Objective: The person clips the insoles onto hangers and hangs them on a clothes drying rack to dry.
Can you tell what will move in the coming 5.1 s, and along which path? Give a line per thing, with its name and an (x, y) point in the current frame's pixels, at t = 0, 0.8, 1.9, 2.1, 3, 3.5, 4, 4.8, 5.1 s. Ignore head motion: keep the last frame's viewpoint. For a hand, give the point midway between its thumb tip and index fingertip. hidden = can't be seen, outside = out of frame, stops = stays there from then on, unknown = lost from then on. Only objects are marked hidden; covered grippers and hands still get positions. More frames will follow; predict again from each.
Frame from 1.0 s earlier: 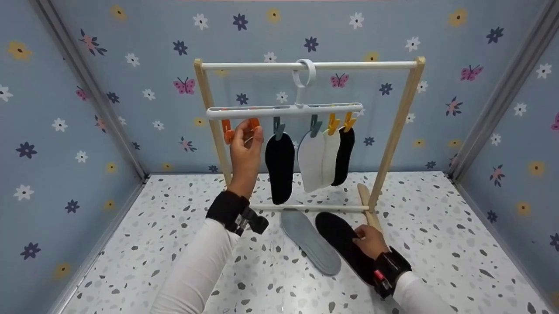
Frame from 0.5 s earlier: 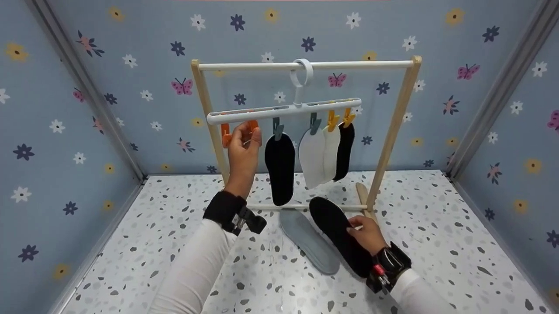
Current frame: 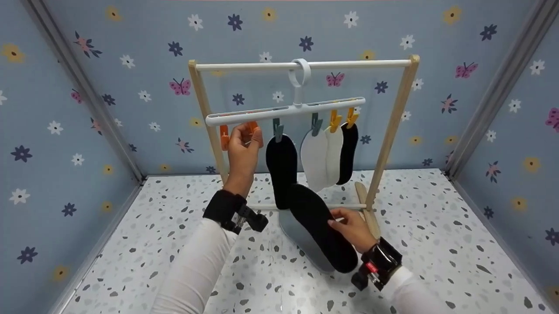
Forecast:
black insole: (321, 227) (296, 215) (284, 196) (283, 194) (282, 191) (277, 182) (277, 182) (266, 181) (262, 183)
left hand: (251, 124) (251, 124) (250, 122) (250, 122) (250, 126) (250, 127) (252, 128) (250, 136) (249, 142)
right hand: (320, 214) (299, 206) (288, 189) (287, 189) (285, 185) (295, 193) (308, 218) (315, 238) (314, 240)

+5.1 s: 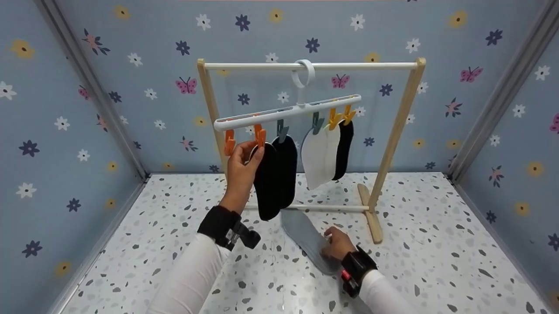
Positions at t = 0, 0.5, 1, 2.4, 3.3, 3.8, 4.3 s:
gray insole: (309, 240) (309, 245) (302, 253) (276, 256) (250, 229) (248, 219) (250, 212)
left hand: (254, 141) (249, 152) (237, 159) (229, 133) stops
right hand: (317, 241) (319, 245) (313, 255) (288, 260) (267, 240) (265, 232) (265, 226)

